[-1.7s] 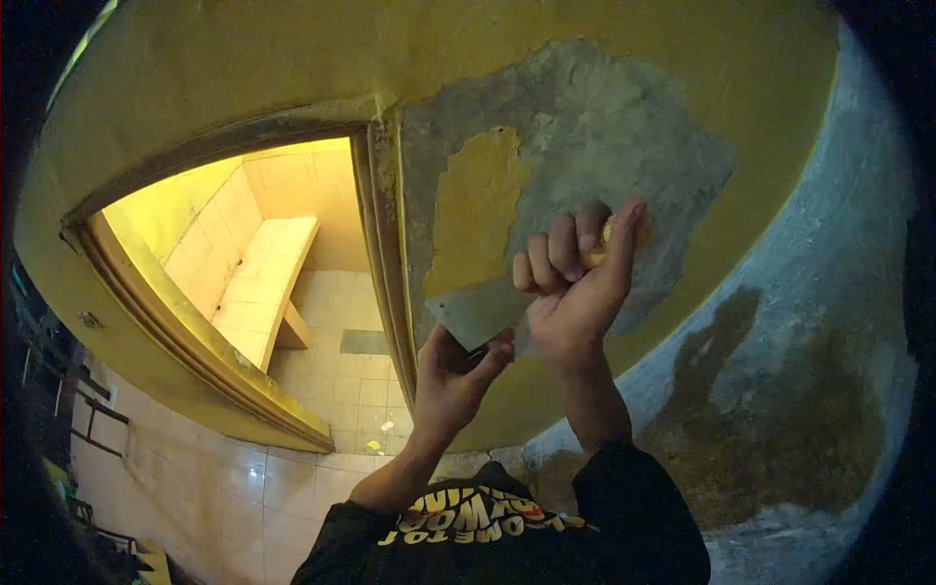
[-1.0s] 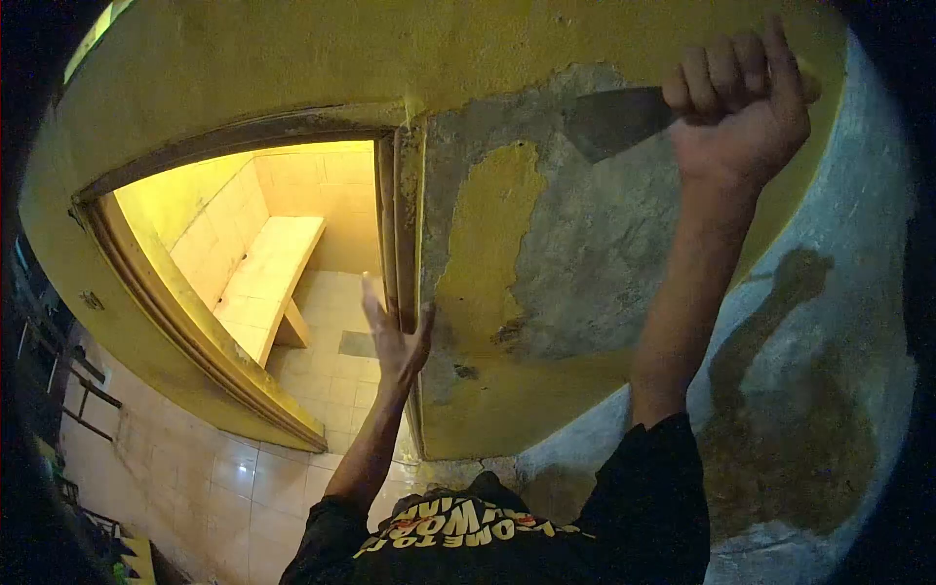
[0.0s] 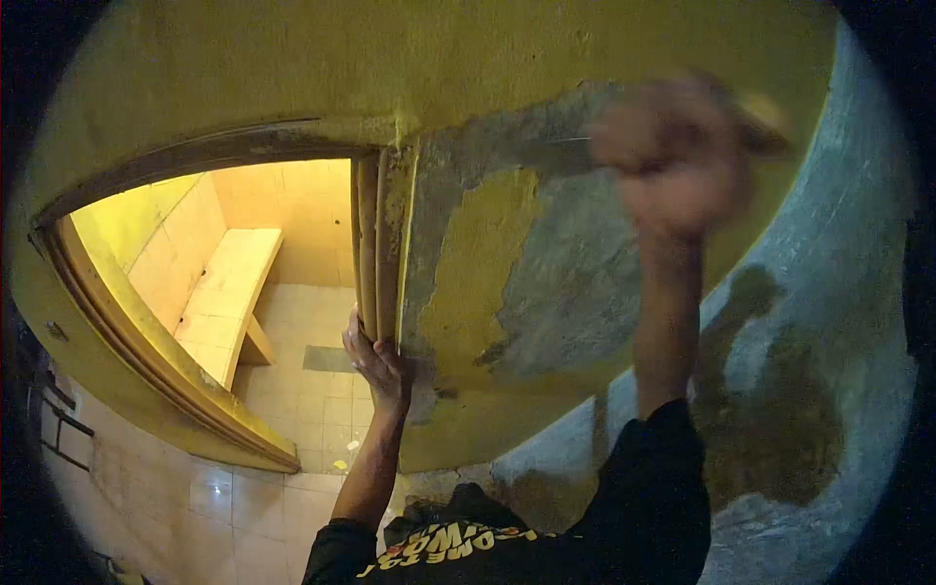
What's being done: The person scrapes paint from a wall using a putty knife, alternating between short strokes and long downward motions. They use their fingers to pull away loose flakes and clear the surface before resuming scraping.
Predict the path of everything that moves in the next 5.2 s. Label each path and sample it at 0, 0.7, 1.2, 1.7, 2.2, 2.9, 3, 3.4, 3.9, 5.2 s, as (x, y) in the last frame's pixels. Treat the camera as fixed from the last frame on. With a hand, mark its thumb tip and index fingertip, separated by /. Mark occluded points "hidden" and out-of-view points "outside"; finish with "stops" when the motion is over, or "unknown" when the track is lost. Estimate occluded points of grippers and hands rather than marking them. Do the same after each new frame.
putty knife with yellow handle: (614, 143) (624, 149) (633, 176) (491, 147) (438, 174) (421, 173) (430, 170) (345, 198) (663, 259) (626, 273)
right hand: (703, 76)/(701, 141) (728, 103)/(715, 158) (763, 68)/(704, 83) (542, 4)/(566, 118) (485, 78)/(524, 168) (452, 105)/(491, 183) (423, 116)/(465, 168) (397, 144)/(490, 233) (826, 244)/(767, 294) (725, 312)/(693, 310)

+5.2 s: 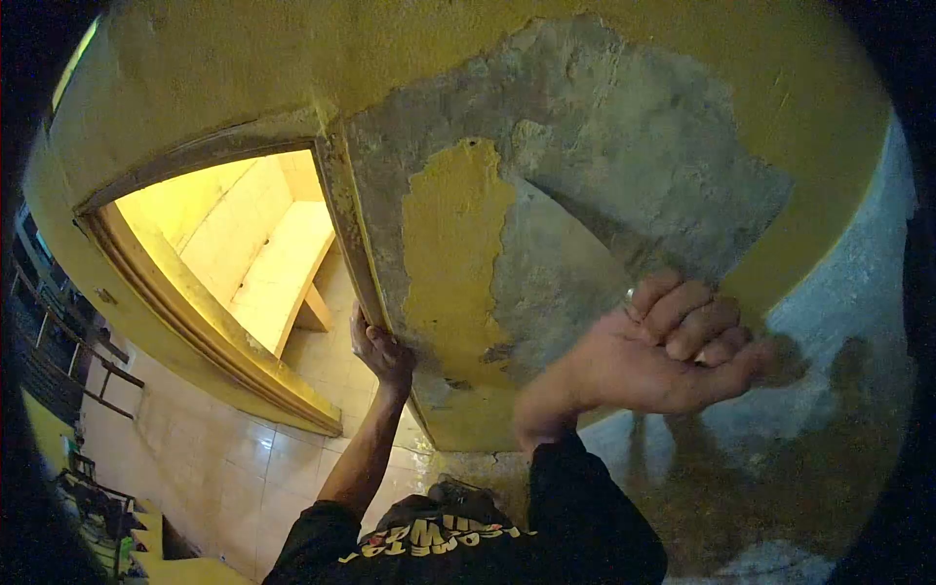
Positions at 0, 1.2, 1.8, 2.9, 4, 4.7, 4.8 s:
putty knife with yellow handle: (622, 288) (620, 290) (619, 276) (641, 316) (555, 328) stops
left hand: (370, 329)/(364, 296) (371, 328)/(364, 298) (371, 328)/(365, 296) (497, 351)/(520, 320) (521, 274)/(550, 290) (509, 261)/(544, 271) (511, 260)/(542, 273)
right hand: (760, 364)/(708, 358) (749, 363)/(684, 372) (753, 356)/(691, 354) (763, 423)/(732, 405) (562, 379)/(554, 375) (562, 377)/(555, 378) (552, 376)/(548, 375)

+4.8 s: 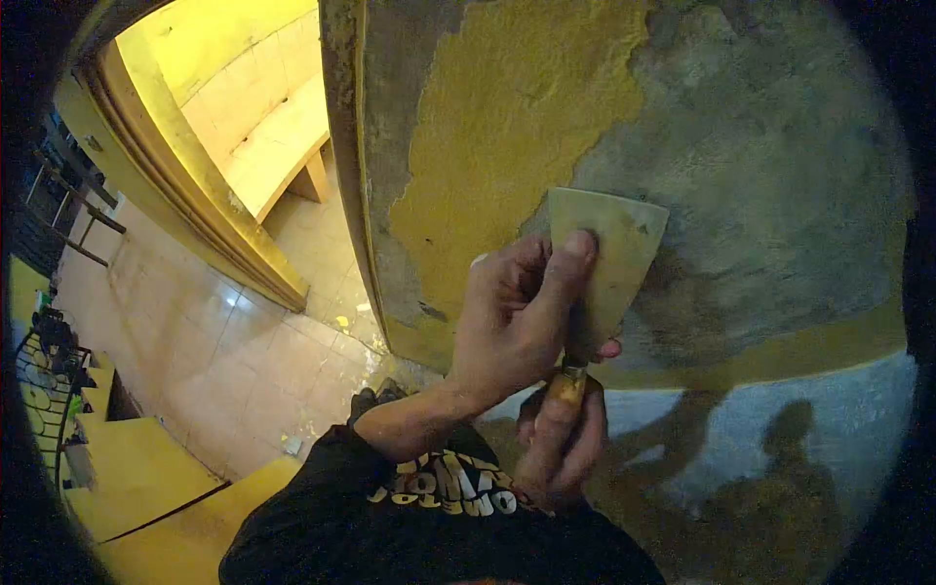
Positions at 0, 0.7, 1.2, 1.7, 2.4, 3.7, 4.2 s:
putty knife with yellow handle: (582, 336) (587, 328) (563, 335) (579, 377) (683, 469) hidden hidden
left hand: (578, 223)/(605, 255) (570, 209)/(597, 259) (545, 238)/(568, 272) (513, 402)/(512, 385) (489, 309)/(478, 292) outside outside
right hand: (559, 394)/(548, 375) (543, 400)/(550, 369) (559, 391)/(526, 361) (584, 407)/(553, 390) (735, 567)/(809, 450) unknown

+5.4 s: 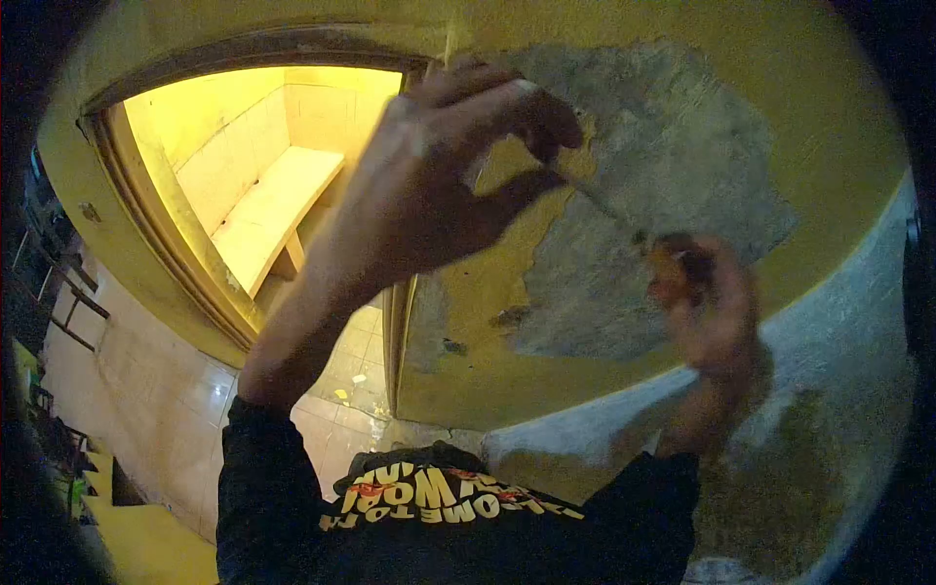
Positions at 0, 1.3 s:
putty knife with yellow handle: (626, 227) (555, 328)
left hand: (542, 171)/(549, 142) (540, 288)/(544, 304)
right hand: (669, 287)/(677, 248) (554, 347)/(545, 350)

